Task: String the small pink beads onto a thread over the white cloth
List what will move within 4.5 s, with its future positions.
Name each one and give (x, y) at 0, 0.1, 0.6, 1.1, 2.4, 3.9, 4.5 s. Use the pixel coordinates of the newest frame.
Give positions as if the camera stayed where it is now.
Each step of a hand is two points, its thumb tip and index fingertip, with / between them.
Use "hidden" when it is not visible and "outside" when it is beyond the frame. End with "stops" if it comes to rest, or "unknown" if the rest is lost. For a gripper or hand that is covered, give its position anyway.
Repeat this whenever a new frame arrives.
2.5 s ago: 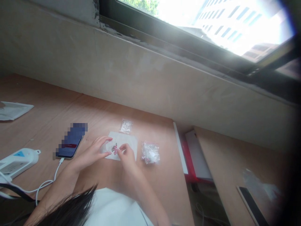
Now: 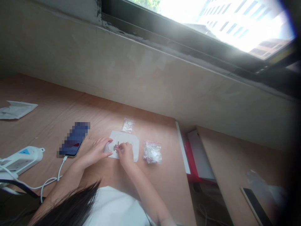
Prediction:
small clear zip bag: (109, 148) (109, 148) (110, 148) (110, 148) (119, 147) (126, 155) (156, 149)
left hand: (111, 151)/(113, 142) (112, 151)/(113, 142) (112, 152)/(114, 142) (112, 152)/(114, 142) (116, 140)/(117, 140) (121, 143)/(122, 147) (113, 145)/(111, 150)
right hand: (119, 149)/(119, 149) (119, 149)/(118, 148) (118, 148)/(118, 148) (119, 143)/(120, 143) (127, 144)/(127, 142) (131, 149)/(130, 152) (149, 142)/(150, 137)

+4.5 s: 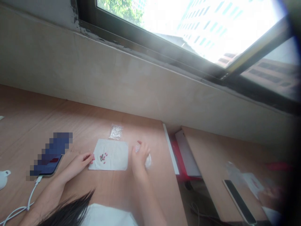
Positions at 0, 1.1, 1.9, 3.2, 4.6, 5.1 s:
small clear zip bag: hidden (116, 152) (104, 156) (93, 155) (94, 157) (93, 158)
left hand: (97, 156)/(95, 161) (102, 155)/(102, 158) (107, 162)/(105, 167) (95, 162)/(96, 148) (96, 163)/(96, 151) (96, 163)/(97, 151)
right hand: (136, 148)/(137, 142) (120, 150)/(122, 148) (108, 157)/(106, 161) (104, 163)/(105, 160) (107, 156)/(105, 156) (105, 156)/(104, 156)

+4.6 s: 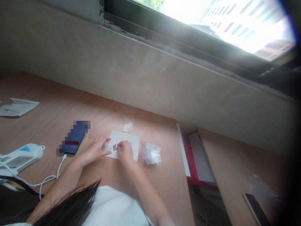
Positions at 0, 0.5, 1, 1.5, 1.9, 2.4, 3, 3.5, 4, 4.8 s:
left hand: (111, 152)/(111, 141) (111, 152)/(111, 141) (111, 151)/(111, 141) (111, 152)/(112, 141) (112, 151)/(112, 141) (112, 150)/(112, 141) (111, 151)/(115, 140) (112, 151)/(117, 141) (112, 150)/(116, 139) (111, 148)/(114, 138)
right hand: (120, 147)/(118, 146) (118, 147)/(117, 146) (118, 148)/(118, 148) (118, 147)/(118, 147) (119, 142)/(118, 140) (115, 142)/(114, 142) (120, 151)/(119, 150) (121, 150)/(120, 149) stops

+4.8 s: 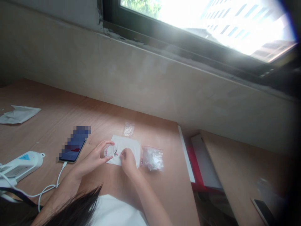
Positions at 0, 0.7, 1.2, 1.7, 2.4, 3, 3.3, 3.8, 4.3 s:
small clear zip bag: (109, 151) (110, 150) (108, 150) (108, 150) (115, 149) (121, 157) (121, 157) (122, 159) (141, 157)
left hand: (112, 156)/(115, 145) (111, 153)/(112, 143) (111, 153)/(112, 143) (110, 153)/(112, 143) (119, 152)/(118, 140) (117, 152)/(117, 154) (118, 152)/(118, 154) (120, 154)/(120, 158) (115, 150)/(118, 154)

